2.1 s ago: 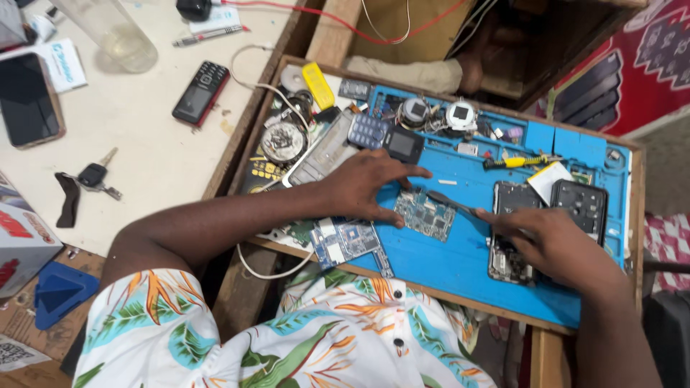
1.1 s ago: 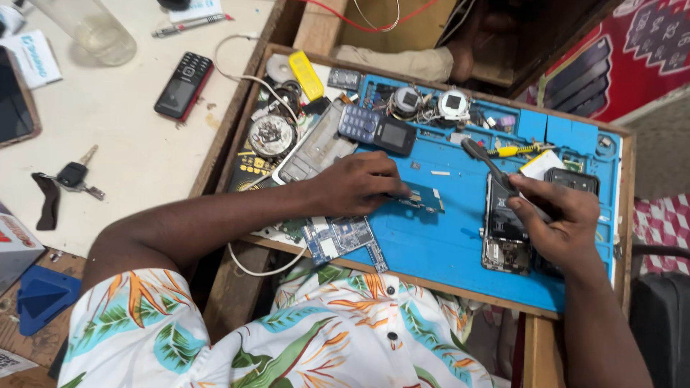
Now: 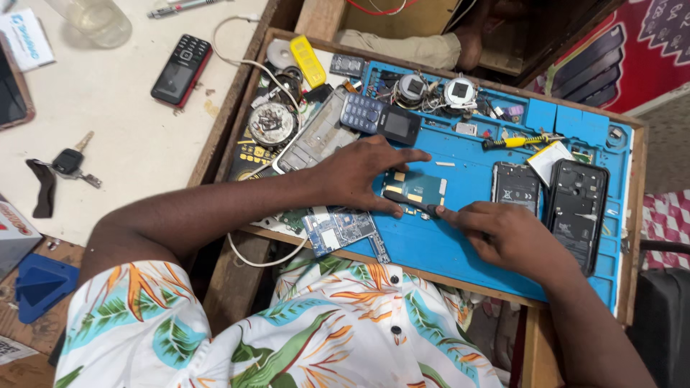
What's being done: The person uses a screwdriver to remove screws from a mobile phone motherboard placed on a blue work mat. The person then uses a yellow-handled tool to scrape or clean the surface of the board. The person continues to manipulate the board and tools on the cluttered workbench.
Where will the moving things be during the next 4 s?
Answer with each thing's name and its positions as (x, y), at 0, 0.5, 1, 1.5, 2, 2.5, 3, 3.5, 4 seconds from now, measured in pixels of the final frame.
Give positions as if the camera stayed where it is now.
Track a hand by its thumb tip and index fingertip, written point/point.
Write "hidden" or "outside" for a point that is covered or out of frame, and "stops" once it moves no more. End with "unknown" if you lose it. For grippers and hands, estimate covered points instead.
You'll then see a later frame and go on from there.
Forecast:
dark toothbrush-style cleaning brush: (429, 209) (446, 199) (473, 220) (457, 212) (464, 210) (455, 214) (472, 194) (506, 174) (504, 173)
small teal-green phone motherboard: (414, 193) (416, 194) (415, 190) (418, 189) (419, 185) (419, 189) (421, 195) (427, 184) (416, 175)
left hand: (396, 219)/(425, 157) (399, 220)/(427, 152) (398, 216)/(425, 155) (403, 218)/(427, 155) (403, 216)/(431, 150) (403, 219)/(428, 157) (400, 226)/(427, 163) (407, 178)/(428, 162) (409, 180)/(420, 146)
right hand: (474, 237)/(448, 215) (485, 231)/(456, 204) (522, 242)/(495, 227) (504, 236)/(479, 221) (505, 232)/(476, 211) (504, 238)/(485, 218) (502, 216)/(492, 194) (519, 194)/(528, 171) (518, 194)/(525, 170)

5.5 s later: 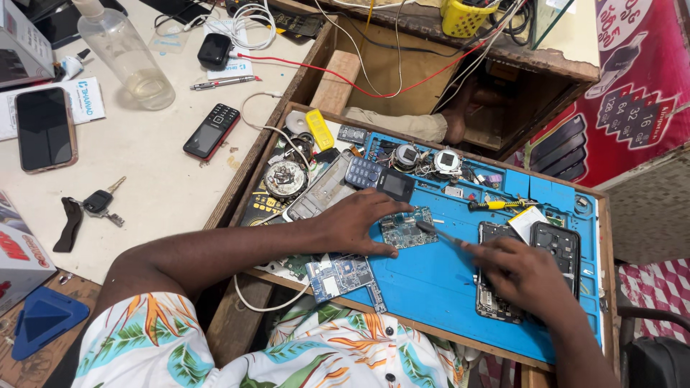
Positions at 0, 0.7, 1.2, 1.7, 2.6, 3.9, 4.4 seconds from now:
dark toothbrush-style cleaning brush: (453, 240) (442, 258) (426, 261) (430, 258) (436, 242) stops
right hand: (480, 269)/(463, 249) (477, 283)/(459, 269) (470, 291)/(446, 269) (469, 286)/(447, 272) (470, 273)/(453, 255) (470, 281)/(458, 268) (468, 273)/(444, 248)

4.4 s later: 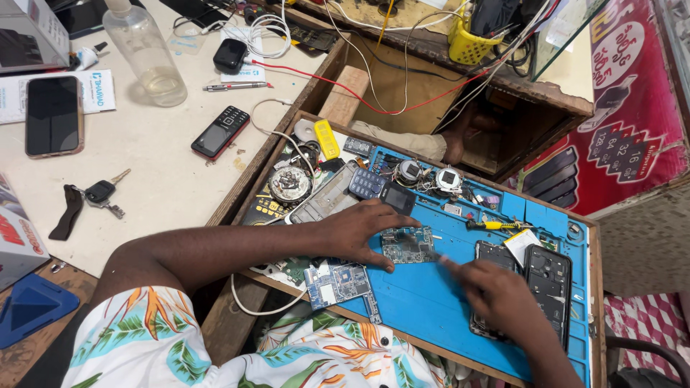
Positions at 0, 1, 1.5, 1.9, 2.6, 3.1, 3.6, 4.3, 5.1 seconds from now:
dark toothbrush-style cleaning brush: (433, 255) (424, 265) (445, 249) (430, 250) (428, 276) (455, 264) (461, 261) (488, 254) (488, 247)
small teal-green phone motherboard: (408, 245) (406, 249) (408, 252) (408, 246) (411, 243) (410, 248) (411, 250) (421, 236) (430, 240)
blue L-shaped circuit board: (340, 283) (340, 283) (340, 283) (340, 283) (340, 283) (340, 283) (340, 283) (340, 283) (385, 259)
left hand: (389, 274)/(418, 223) (385, 279)/(418, 224) (386, 280)/(419, 223) (384, 275)/(418, 213) (389, 278)/(420, 209) (385, 280)/(420, 222) (388, 279)/(421, 225) (394, 237)/(415, 222) (408, 246)/(417, 223)
right hand: (464, 288)/(442, 261) (462, 298)/(437, 270) (471, 286)/(450, 249) (457, 292)/(439, 259) (470, 311)/(440, 284) (490, 294)/(473, 275) (495, 289)/(477, 270) (500, 277)/(505, 254) (499, 276)/(503, 253)

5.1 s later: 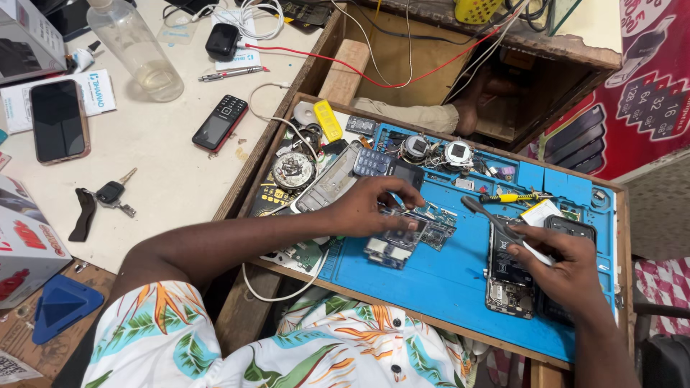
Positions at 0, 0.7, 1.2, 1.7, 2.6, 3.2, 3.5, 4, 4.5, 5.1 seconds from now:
dark toothbrush-style cleaning brush: (499, 224) (465, 248) (437, 260) (430, 249) (431, 265) (445, 246) (440, 238) (442, 228) (440, 224) (424, 260)
blue L-shaped circuit board: (394, 241) (406, 242) (407, 238) (406, 239) (408, 241) (408, 241) (406, 242) stops
left hand: (413, 229)/(422, 204) (386, 269)/(426, 216) (382, 269)/(428, 202) (382, 268)/(431, 204) (383, 269)/(429, 205) (384, 270)/(430, 203) (382, 271)/(429, 204) stops
right hand: (512, 253)/(516, 229) (484, 269)/(481, 247) (469, 282)/(452, 270) (462, 275)/(435, 244) (478, 289)/(445, 262) (475, 274)/(446, 247) (468, 265)/(446, 238) (468, 260)/(448, 227) (464, 256)/(443, 223) (463, 283)/(434, 258)

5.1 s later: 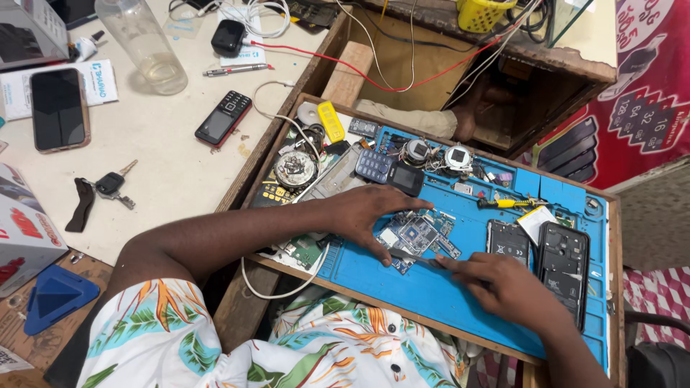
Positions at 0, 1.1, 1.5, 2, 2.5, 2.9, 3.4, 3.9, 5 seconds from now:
dark toothbrush-style cleaning brush: (428, 262) (459, 237) (455, 244) (421, 262) (414, 256) (425, 242) (428, 245) (433, 264) (454, 246)
right hand: (467, 285)/(438, 260) (490, 273)/(465, 235) (487, 277)/(460, 240) (462, 289)/(432, 257) (456, 286)/(421, 252) (454, 273)/(428, 237) (459, 280)/(429, 240) (474, 291)/(440, 258) (486, 270)/(466, 244)

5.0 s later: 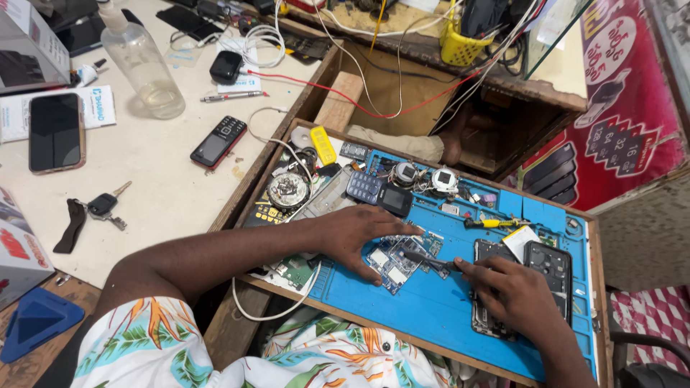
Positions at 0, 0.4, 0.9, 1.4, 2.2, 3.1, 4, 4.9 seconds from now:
dark toothbrush-style cleaning brush: (443, 263) (453, 258) (445, 264) (447, 260) (441, 253) (421, 263) (427, 265) (409, 278)
right hand: (475, 286)/(455, 261) (481, 282)/(463, 255) (474, 286)/(455, 261) (471, 284)/(454, 256) (468, 277)/(451, 252) (452, 300)/(415, 260) (466, 294)/(434, 263) (455, 307)/(415, 274)

